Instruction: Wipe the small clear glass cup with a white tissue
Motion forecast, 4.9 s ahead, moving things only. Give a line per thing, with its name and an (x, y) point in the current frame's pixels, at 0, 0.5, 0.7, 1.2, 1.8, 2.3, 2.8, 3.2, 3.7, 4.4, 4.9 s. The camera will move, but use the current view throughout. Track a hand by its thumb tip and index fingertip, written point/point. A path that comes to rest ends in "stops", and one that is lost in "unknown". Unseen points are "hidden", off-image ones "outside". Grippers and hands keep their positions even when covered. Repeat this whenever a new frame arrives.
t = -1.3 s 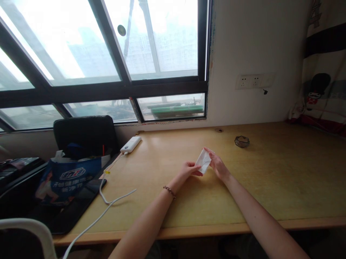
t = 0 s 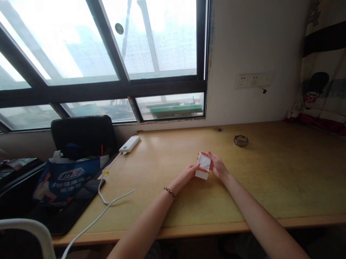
white tissue: (203, 165) (205, 159) (202, 157) (201, 156) (202, 157) (201, 160) (203, 161) (202, 160) (200, 159) (195, 162) (238, 172)
left hand: (200, 163)/(207, 171) (197, 161)/(203, 167) (193, 158)/(197, 161) (195, 161)/(193, 160) (192, 158)/(189, 151) (191, 158)/(190, 152) (195, 160)/(196, 161) (192, 158)/(194, 160) (194, 159)/(194, 159) (192, 160)/(192, 161) (194, 162)/(192, 164)
right hand: (209, 152)/(201, 152) (211, 152)/(208, 147) (210, 153)/(209, 146) (210, 154)/(210, 147) (209, 155)/(208, 152) (210, 154)/(209, 151) (211, 154)/(210, 151) (210, 154)/(210, 152) (213, 152)/(212, 151) (206, 164)/(199, 160) (255, 180)/(241, 171)

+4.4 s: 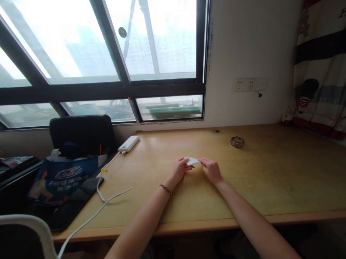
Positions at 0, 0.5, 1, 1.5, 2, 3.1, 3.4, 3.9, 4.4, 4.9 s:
white tissue: (192, 161) (233, 171) (239, 169) (247, 165) stops
left hand: (189, 159)/(190, 160) (191, 161)/(189, 164) (194, 163)/(193, 166) (195, 163)/(195, 166) (189, 158)/(191, 151) (196, 161)/(201, 162) stops
right hand: (203, 163)/(196, 160) (249, 179)/(237, 171) (229, 178)/(227, 168) (239, 171)/(236, 163) (190, 162)/(189, 151) (189, 163)/(185, 161) stops

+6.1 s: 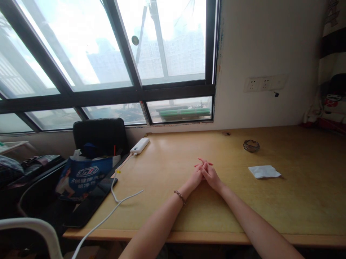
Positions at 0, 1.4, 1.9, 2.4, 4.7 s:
white tissue: (264, 172) (264, 172) (264, 172) (264, 172) (203, 168)
left hand: (206, 164)/(212, 165) (199, 161)/(200, 164) (199, 162)/(201, 166) (199, 163)/(201, 166) (257, 152)/(260, 151)

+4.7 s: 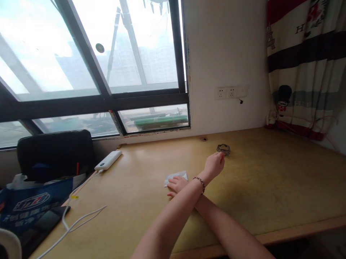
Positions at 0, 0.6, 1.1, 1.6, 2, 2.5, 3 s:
small clear glass cup: (223, 150) (223, 150) (199, 145) (135, 158) (131, 161) stops
left hand: (223, 158)/(226, 156) (227, 159)/(227, 152) (199, 153)/(201, 149) (137, 164)/(138, 161) (132, 166)/(134, 163) stops

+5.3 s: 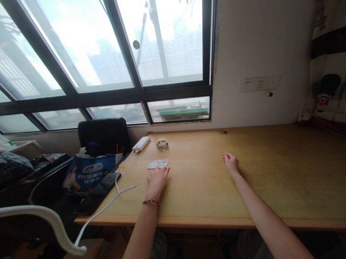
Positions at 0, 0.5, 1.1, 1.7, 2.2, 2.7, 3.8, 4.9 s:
left hand: (169, 169)/(167, 170) (186, 159)/(188, 158) (204, 158)/(208, 160) (203, 157)/(208, 161) (203, 156)/(208, 162) stops
right hand: (225, 155)/(224, 154) (221, 152)/(218, 157) (201, 156)/(200, 167) (200, 156)/(199, 167) (197, 158)/(197, 169) stops

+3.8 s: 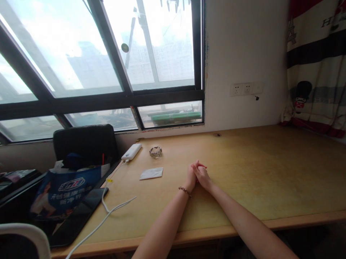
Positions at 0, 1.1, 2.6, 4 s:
white tissue: (151, 173) (151, 173) (192, 164) (196, 162)
left hand: (198, 160)/(205, 168) (198, 160)/(205, 168) (193, 166)/(194, 167) (197, 161)/(198, 160)
right hand: (193, 166)/(193, 175) (193, 165)/(194, 175) (216, 154)/(208, 162) (200, 160)/(199, 159)

